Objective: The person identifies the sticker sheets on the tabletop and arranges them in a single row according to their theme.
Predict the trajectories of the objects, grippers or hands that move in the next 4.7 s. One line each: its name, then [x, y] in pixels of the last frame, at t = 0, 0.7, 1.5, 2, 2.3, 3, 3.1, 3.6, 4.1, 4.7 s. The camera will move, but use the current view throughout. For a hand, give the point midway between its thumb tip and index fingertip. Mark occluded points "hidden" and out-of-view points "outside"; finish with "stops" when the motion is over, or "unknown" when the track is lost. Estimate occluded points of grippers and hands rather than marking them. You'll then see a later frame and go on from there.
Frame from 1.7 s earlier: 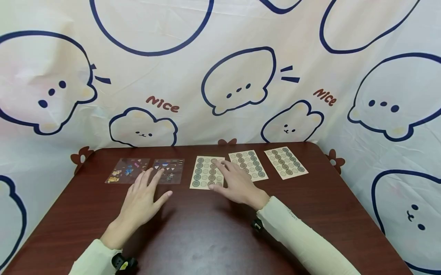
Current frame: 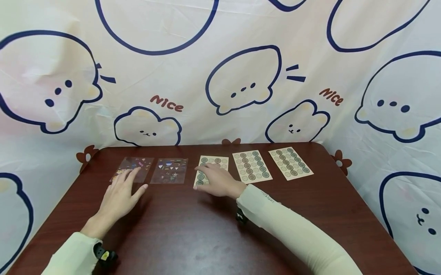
clear sticker sheet with colorful cartoon stickers: [133, 170] [133, 170] [133, 170] [133, 170] [132, 170] [132, 171] [131, 172] [128, 179] [127, 190] [125, 200]
left hand: [139, 177] [130, 172] [122, 170] [120, 172] [118, 173] [117, 173] [117, 175] [113, 182] [110, 191] [108, 200]
right hand: [190, 177] [182, 178] [176, 177] [170, 178] [170, 178] [165, 182] [164, 184] [159, 190] [154, 197] [146, 206]

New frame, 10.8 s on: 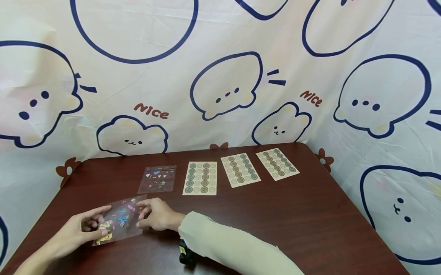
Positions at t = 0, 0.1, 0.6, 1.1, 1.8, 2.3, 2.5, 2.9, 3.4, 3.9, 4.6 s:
clear sticker sheet with colorful cartoon stickers: [121, 220] [121, 220] [125, 222] [131, 220] [144, 219] [151, 222] stops
left hand: [105, 217] [105, 217] [109, 218] [115, 217] [130, 217] [137, 219] [139, 219] [140, 222] stops
right hand: [131, 216] [131, 216] [136, 218] [141, 216] [154, 216] [162, 219] stops

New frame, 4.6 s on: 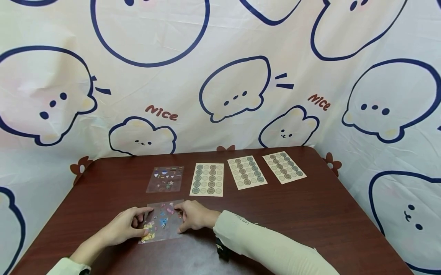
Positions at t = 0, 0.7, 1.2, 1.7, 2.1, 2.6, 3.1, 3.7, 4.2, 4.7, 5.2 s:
left hand: [148, 221] [148, 221] [148, 220] [150, 216] [149, 208] [150, 195] [149, 189] [149, 185] [150, 182] [152, 179] [153, 177]
right hand: [170, 220] [171, 220] [171, 220] [171, 218] [172, 211] [176, 200] [176, 193] [172, 187] [172, 184] [174, 181] [172, 180]

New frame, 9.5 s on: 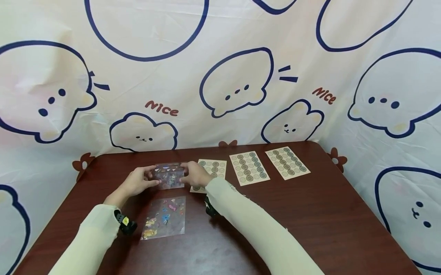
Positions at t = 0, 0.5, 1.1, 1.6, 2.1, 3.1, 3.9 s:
clear sticker sheet with small hearts: [170, 176] [170, 177] [169, 179] [171, 179] [173, 182] [178, 187] [182, 191]
left hand: [154, 174] [154, 175] [153, 176] [154, 177] [156, 180] [160, 184] [163, 189]
right hand: [175, 172] [176, 173] [176, 174] [177, 176] [180, 178] [186, 183] [190, 186]

